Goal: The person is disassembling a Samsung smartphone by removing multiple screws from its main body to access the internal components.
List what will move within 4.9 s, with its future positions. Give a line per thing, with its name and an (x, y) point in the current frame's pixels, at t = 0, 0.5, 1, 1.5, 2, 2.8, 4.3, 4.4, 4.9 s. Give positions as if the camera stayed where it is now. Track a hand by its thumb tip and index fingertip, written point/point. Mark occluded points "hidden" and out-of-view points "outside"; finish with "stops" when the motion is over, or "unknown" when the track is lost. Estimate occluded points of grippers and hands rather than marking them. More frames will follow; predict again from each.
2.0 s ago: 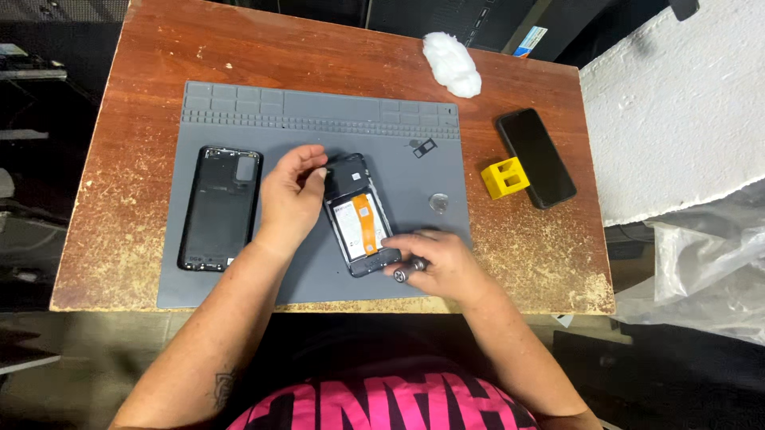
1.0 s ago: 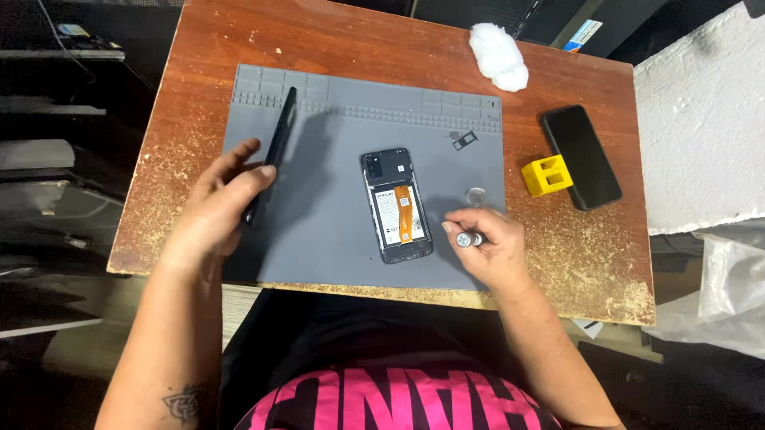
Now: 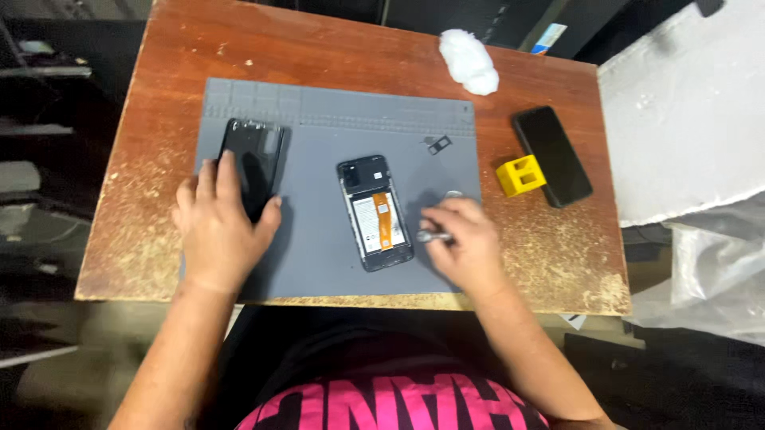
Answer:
silver precision screwdriver: (434, 236) (417, 253) (416, 258) (416, 261) (414, 261) (491, 235) (427, 257) (432, 258) (419, 265)
left hand: (274, 207)/(228, 154) (343, 242)/(348, 217) (334, 255)/(345, 209) (337, 261)/(349, 209) (340, 262)/(351, 209) (353, 255)/(342, 255) (352, 272)/(347, 266) stops
right hand: (425, 222)/(423, 214) (412, 244)/(406, 228) (411, 248)/(402, 234) (412, 253)/(403, 237) (413, 254)/(404, 239) (489, 230)/(463, 211) (407, 260)/(406, 250) (414, 260)/(411, 254) (399, 268)/(395, 258)

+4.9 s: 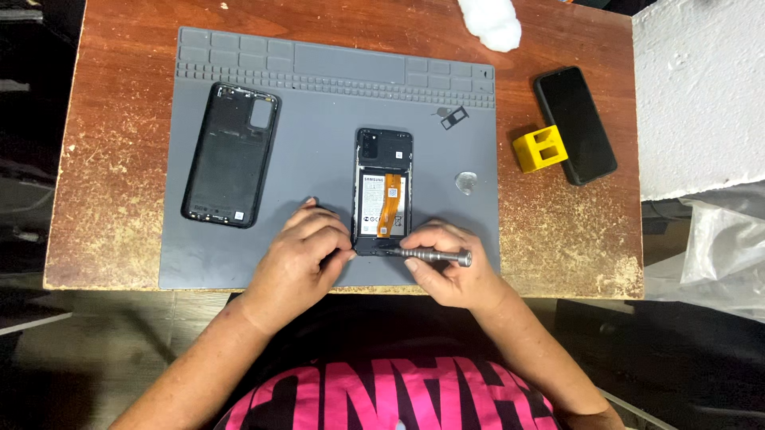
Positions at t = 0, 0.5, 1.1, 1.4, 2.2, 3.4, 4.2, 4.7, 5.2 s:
silver precision screwdriver: (430, 254) (450, 243) (541, 215) (545, 214) (452, 273) (436, 215) stops
left hand: (354, 249)/(349, 249) (355, 249)/(347, 249) (362, 255)/(352, 248) (369, 266)/(352, 253) (371, 300)/(360, 266) (355, 179)/(339, 189) (356, 182)/(338, 191) (330, 153)/(337, 156) (326, 163)/(331, 153)
right hand: (407, 256)/(403, 244) (425, 241)/(423, 231) (541, 206)/(535, 187) (538, 204)/(535, 183) (438, 266)/(437, 240) (503, 177)/(513, 147) (522, 162)/(567, 132) (514, 156)/(525, 147) (500, 167)/(503, 162)

